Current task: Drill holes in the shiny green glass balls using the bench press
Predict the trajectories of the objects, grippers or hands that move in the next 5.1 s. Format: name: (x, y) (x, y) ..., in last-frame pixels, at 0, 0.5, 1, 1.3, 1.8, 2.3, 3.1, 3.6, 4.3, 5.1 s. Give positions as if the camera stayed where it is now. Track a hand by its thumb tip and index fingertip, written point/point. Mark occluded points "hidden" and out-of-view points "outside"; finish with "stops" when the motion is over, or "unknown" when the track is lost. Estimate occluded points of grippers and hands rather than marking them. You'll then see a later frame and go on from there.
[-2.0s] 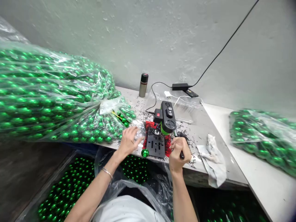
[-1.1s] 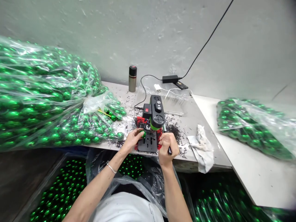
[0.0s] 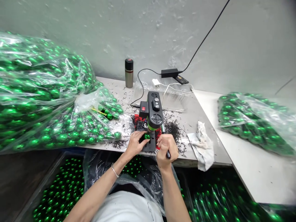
bench press lever with black grip: (168, 154) (161, 155) (174, 148) (168, 153) (167, 153) (169, 152) (166, 155) (162, 155) (173, 148) (168, 153)
shiny green ball: (147, 137) (147, 136) (146, 138) (139, 159) hidden hidden hidden hidden hidden hidden
shiny green ball: hidden hidden hidden (120, 117) (119, 119) (138, 130) (147, 137) (147, 137) (141, 144) hidden
shiny green ball: hidden hidden hidden hidden hidden hidden hidden hidden (112, 121) (121, 115)
left hand: (148, 139)/(148, 133) (148, 139)/(148, 133) (147, 141)/(147, 135) (137, 145)/(136, 134) (122, 122)/(121, 118) (139, 129)/(138, 126) (148, 138)/(147, 133) (147, 139)/(147, 133) (145, 145)/(142, 136) (126, 115)/(123, 112)
right hand: (164, 140)/(158, 147) (159, 148)/(154, 150) (167, 135)/(161, 143) (164, 137)/(159, 146) (163, 139)/(158, 146) (164, 137)/(159, 146) (162, 142)/(157, 150) (161, 148)/(155, 151) (167, 133)/(161, 142) (164, 139)/(157, 145)

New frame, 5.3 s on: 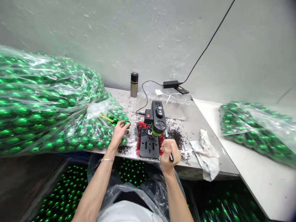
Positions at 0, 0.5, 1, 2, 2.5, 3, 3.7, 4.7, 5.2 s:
bench press lever with black grip: (171, 157) (171, 157) (176, 152) (174, 156) (170, 160) (166, 161) (177, 156) (171, 158) (178, 152)
shiny green ball: (127, 124) (145, 140) (150, 140) (153, 140) (152, 140) (151, 140) (149, 142) hidden hidden
shiny green ball: hidden hidden hidden hidden hidden hidden hidden (125, 120) (144, 137)
left hand: (130, 123)/(127, 121) (144, 138)/(142, 137) (149, 143)/(149, 137) (151, 145)/(150, 140) (151, 146)/(151, 140) (151, 146)/(151, 140) (151, 147)/(151, 141) (126, 124)/(125, 122) (146, 136)/(144, 133)
right hand: (168, 144)/(162, 150) (167, 144)/(162, 151) (170, 136)/(166, 147) (168, 142)/(164, 151) (165, 148)/(161, 154) (165, 154)/(159, 157) (170, 143)/(165, 150) (167, 145)/(162, 151) (171, 138)/(166, 148)

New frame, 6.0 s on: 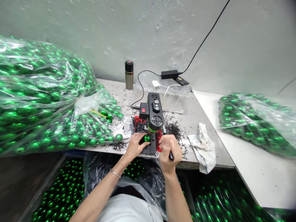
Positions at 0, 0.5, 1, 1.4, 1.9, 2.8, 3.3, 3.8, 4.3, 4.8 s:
bench press lever with black grip: (171, 155) (163, 159) (160, 158) (170, 156) (166, 158) (167, 157) (168, 157) (168, 157) (167, 157) (163, 158)
shiny green ball: (147, 138) (147, 139) (148, 139) (145, 151) hidden hidden hidden hidden hidden hidden
shiny green ball: hidden hidden hidden hidden (122, 115) (129, 135) (140, 135) (146, 137) (146, 138) (147, 139)
left hand: (148, 141)/(147, 134) (149, 142)/(148, 135) (150, 141)/(148, 135) (145, 155)/(145, 144) (122, 119)/(121, 115) (131, 128)/(132, 129) (144, 134)/(142, 132) (147, 138)/(146, 132) (147, 140)/(148, 134) (148, 140)/(148, 135)
right hand: (165, 140)/(160, 150) (160, 150)/(155, 153) (158, 150)/(153, 153) (165, 141)/(160, 150) (163, 145)/(158, 153) (163, 143)/(157, 151) (163, 143)/(157, 151) (164, 143)/(158, 151) (163, 143)/(157, 151) (161, 148)/(155, 152)

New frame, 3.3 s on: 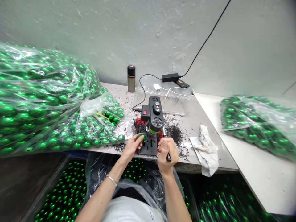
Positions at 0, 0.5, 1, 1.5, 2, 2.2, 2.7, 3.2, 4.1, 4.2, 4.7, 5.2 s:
bench press lever with black grip: (168, 157) (169, 157) (168, 158) (164, 159) (163, 159) (160, 158) (173, 154) (169, 156) (168, 157) stops
shiny green ball: (142, 137) (147, 138) (148, 140) (148, 140) (149, 141) (148, 141) (145, 152) hidden hidden hidden hidden hidden
shiny green ball: hidden hidden hidden hidden hidden hidden hidden (120, 118) (137, 135) (139, 135) (146, 140) (145, 140)
left hand: (145, 136)/(144, 134) (149, 140)/(148, 134) (149, 142)/(149, 136) (150, 142)/(149, 137) (150, 143)/(150, 137) (150, 143)/(150, 137) (148, 158)/(147, 145) (119, 121)/(119, 119) (139, 133)/(139, 127) (141, 135)/(141, 129) (148, 143)/(148, 136) (146, 142)/(147, 138)
right hand: (164, 143)/(158, 151) (164, 143)/(159, 151) (164, 144)/(158, 151) (162, 148)/(156, 153) (162, 152)/(156, 154) (159, 151)/(154, 154) (167, 138)/(162, 146) (165, 142)/(159, 150) (164, 143)/(158, 151) stops

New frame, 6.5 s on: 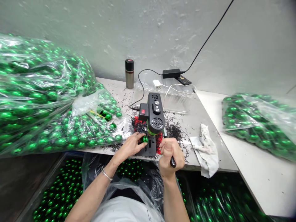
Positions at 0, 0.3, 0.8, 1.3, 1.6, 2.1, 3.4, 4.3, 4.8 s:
bench press lever with black grip: (172, 161) (171, 162) (165, 164) (162, 163) (159, 162) (174, 159) (166, 162) stops
shiny green ball: (145, 139) (147, 140) (147, 141) (147, 141) (147, 140) (143, 149) hidden hidden hidden
shiny green ball: hidden hidden hidden hidden hidden hidden (132, 124) (146, 140) (144, 138)
left hand: (146, 143)/(147, 136) (148, 143)/(148, 138) (148, 144)/(148, 138) (149, 144)/(148, 137) (148, 143)/(148, 137) (144, 153)/(143, 143) (132, 123)/(134, 122) (147, 142)/(147, 137) (144, 141)/(145, 135)
right hand: (166, 144)/(160, 153) (165, 146)/(160, 155) (161, 151)/(156, 157) (161, 156)/(155, 157) (159, 154)/(153, 156) (167, 142)/(160, 150) (163, 148)/(156, 154) stops

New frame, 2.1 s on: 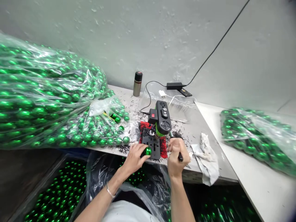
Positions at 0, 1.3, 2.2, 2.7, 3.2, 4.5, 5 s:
bench press lever with black grip: (180, 157) (173, 161) stops
shiny green ball: hidden (139, 127) (151, 143) stops
left hand: (149, 155)/(149, 146) (140, 126)/(141, 126) (152, 146)/(152, 140) (149, 144)/(150, 139) (150, 145)/(152, 139) (149, 144)/(149, 140) (151, 145)/(152, 140)
right hand: (174, 142)/(168, 149) (170, 148)/(163, 153) stops

